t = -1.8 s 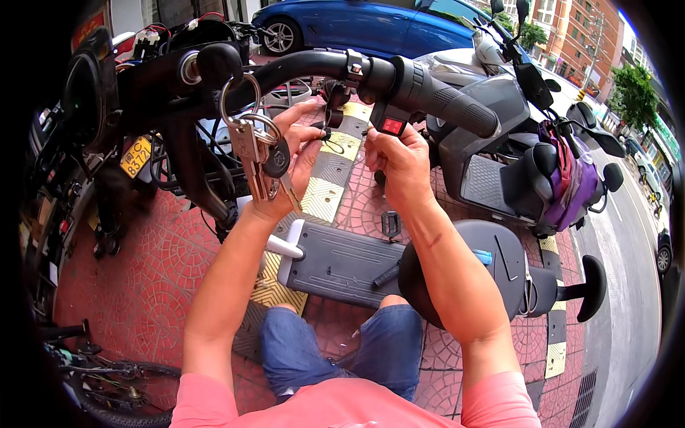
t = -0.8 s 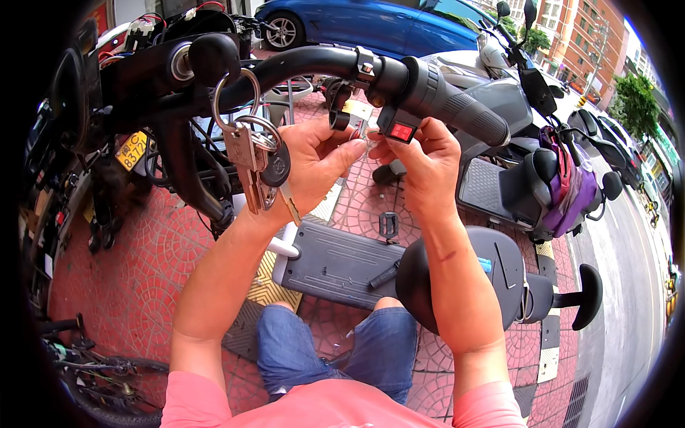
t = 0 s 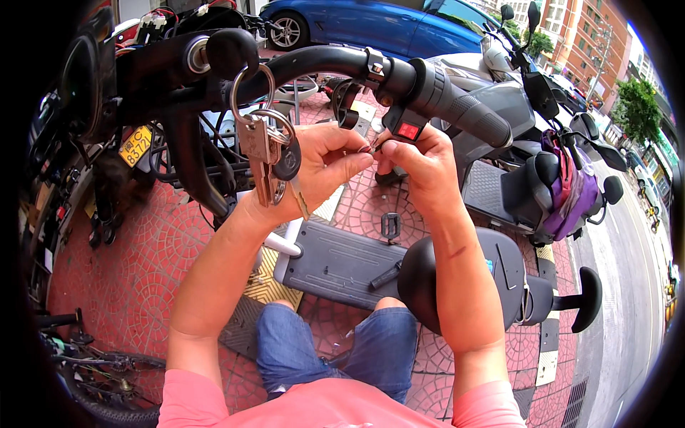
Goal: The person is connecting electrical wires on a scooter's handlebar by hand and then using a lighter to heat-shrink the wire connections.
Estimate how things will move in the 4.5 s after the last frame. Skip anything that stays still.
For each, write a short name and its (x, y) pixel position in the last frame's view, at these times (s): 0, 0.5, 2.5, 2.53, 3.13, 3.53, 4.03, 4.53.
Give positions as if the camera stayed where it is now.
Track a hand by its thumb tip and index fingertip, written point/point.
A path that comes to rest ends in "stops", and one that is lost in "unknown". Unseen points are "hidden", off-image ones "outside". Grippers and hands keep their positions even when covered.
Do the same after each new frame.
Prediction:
left hand: (367, 160)/(363, 151) (362, 159)/(363, 144) (355, 164)/(361, 154) (356, 164)/(361, 154) (356, 165)/(360, 155) (355, 168)/(359, 159) (356, 167)/(359, 158) (357, 160)/(358, 152)
right hand: (386, 144)/(380, 138) (381, 146)/(379, 141) (397, 137)/(392, 136) (396, 138)/(393, 136) (396, 141)/(394, 136) (395, 140)/(392, 141) (386, 149)/(382, 140) (380, 154)/(380, 141)

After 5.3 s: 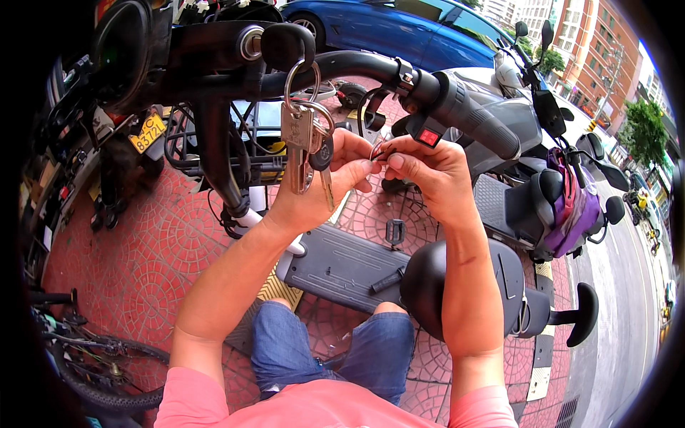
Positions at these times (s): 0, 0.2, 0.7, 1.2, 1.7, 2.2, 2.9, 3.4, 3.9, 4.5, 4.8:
thin red and black electrical wires: (379, 153) (382, 162) (387, 163) (388, 163) (385, 160) (381, 147) (382, 143) (389, 148) (370, 150) (403, 132) (399, 129)
left hand: (371, 164)/(372, 154) (373, 172)/(375, 161) (378, 174)/(381, 164) (378, 174)/(381, 164) (374, 170)/(369, 157) (371, 158)/(367, 131) (384, 157)/(372, 148) (354, 211)/(362, 180) (381, 227)/(378, 221) (407, 281)/(423, 241) (394, 313)/(429, 275)
right hand: (393, 155)/(385, 147) (406, 143)/(393, 136) (413, 141)/(402, 134) (405, 147)/(394, 142) (398, 153)/(389, 142) (411, 147)/(396, 133) (386, 148)/(385, 139) (404, 139)/(392, 133) (368, 157)/(366, 155) (410, 129)/(412, 131) (403, 136)/(405, 129)

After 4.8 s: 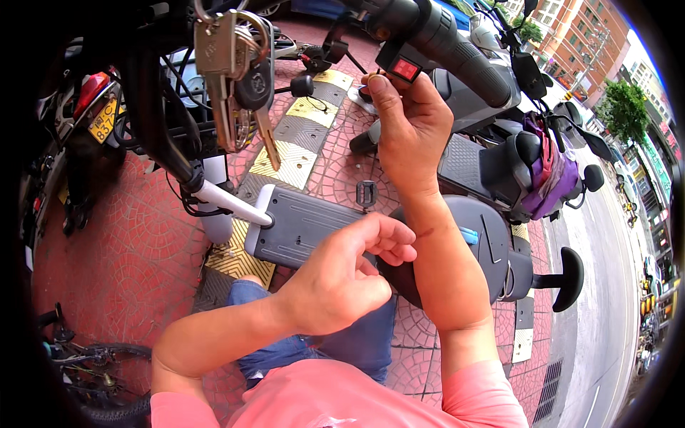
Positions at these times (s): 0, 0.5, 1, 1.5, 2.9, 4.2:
thin red and black electrical wires: (369, 75) (381, 67) (348, 70) (351, 70) (352, 78) (359, 78)
left hand: (374, 288)/(410, 242) (387, 353)/(429, 326) (380, 350)/(409, 327) (322, 323)/(342, 296) (301, 331)/(308, 311) (326, 269)/(315, 260)
right hand: (374, 82)/(375, 75) (367, 81)/(369, 80) (352, 85)/(355, 86) (355, 87)/(356, 86) (350, 92)/(355, 85) (365, 94)/(372, 80)

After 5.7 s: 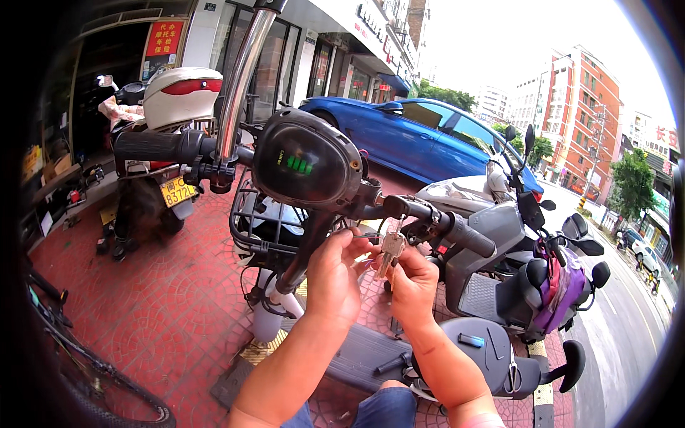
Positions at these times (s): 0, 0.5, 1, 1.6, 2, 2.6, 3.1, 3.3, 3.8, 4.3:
thin red and black electrical wires: (368, 236) (364, 240) (355, 236) (356, 233) (350, 236) (348, 234) (347, 235) stops
left hand: (345, 231)/(354, 231) (338, 233)/(349, 231) (340, 233)/(350, 229) (340, 243)/(345, 228) (340, 237)/(344, 231) (338, 233)/(342, 233) (338, 240)/(339, 239) (338, 237)/(337, 240) (337, 232)/(340, 234) (337, 229)/(338, 228)
right hand: (383, 257)/(377, 249) (371, 256)/(365, 243) (365, 245)/(361, 231) (365, 246)/(366, 233) (363, 244)/(361, 233) (357, 247)/(353, 237) (349, 249)/(350, 238) (347, 252)/(348, 238) (349, 247)/(351, 236) (352, 253)/(352, 241)

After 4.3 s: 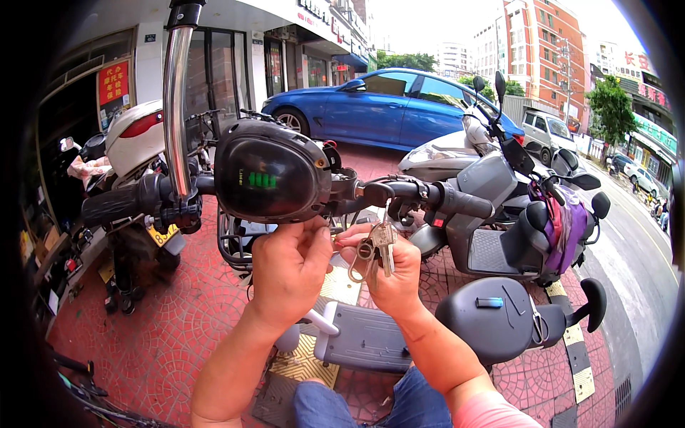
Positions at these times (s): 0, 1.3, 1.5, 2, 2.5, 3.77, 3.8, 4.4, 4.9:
thin red and black electrical wires: (334, 238) (337, 234) (335, 232) (339, 230) (332, 256) (341, 251) (341, 251) (344, 251) (349, 256)
left hand: (324, 231)/(326, 229) (331, 243)/(331, 245) (329, 242)/(330, 246) (331, 233)/(328, 237) (329, 268)/(325, 260) (337, 263)/(337, 265) (337, 263)/(338, 265) (340, 264)/(340, 263) (340, 265)/(345, 258)
right hand: (347, 251)/(344, 239) (348, 247)/(343, 240) (346, 245)/(341, 239) (345, 243)/(344, 234) (346, 258)/(345, 252) (346, 261)/(350, 255) (345, 261)/(349, 254) (354, 258)/(351, 250) (361, 267)/(355, 253)

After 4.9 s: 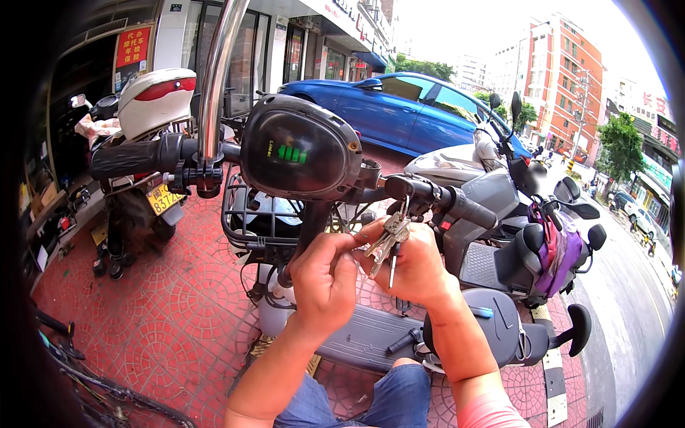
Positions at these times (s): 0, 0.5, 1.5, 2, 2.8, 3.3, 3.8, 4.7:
bunch of keys on a ring: (393, 232) (393, 232) (393, 232) (393, 232) (393, 232) (415, 200) (510, 296) (531, 335)
thin red and black electrical wires: (356, 244) (359, 224) (368, 217) (362, 218) (359, 223) (359, 222) (354, 228) (310, 214)
left hand: (346, 252)/(353, 245) (363, 243)/(352, 216) (360, 225)/(358, 218) (356, 229)/(354, 227) (350, 229)/(350, 232) (349, 233)/(347, 233) (344, 223)/(345, 230) (307, 209)/(311, 206)
right hand: (367, 257)/(363, 242) (371, 232)/(370, 229) (372, 225)/(373, 224) (365, 226)/(371, 225) (409, 277)/(417, 270) (407, 197)/(415, 188) (512, 283)/(517, 275) (537, 321)/(538, 324)

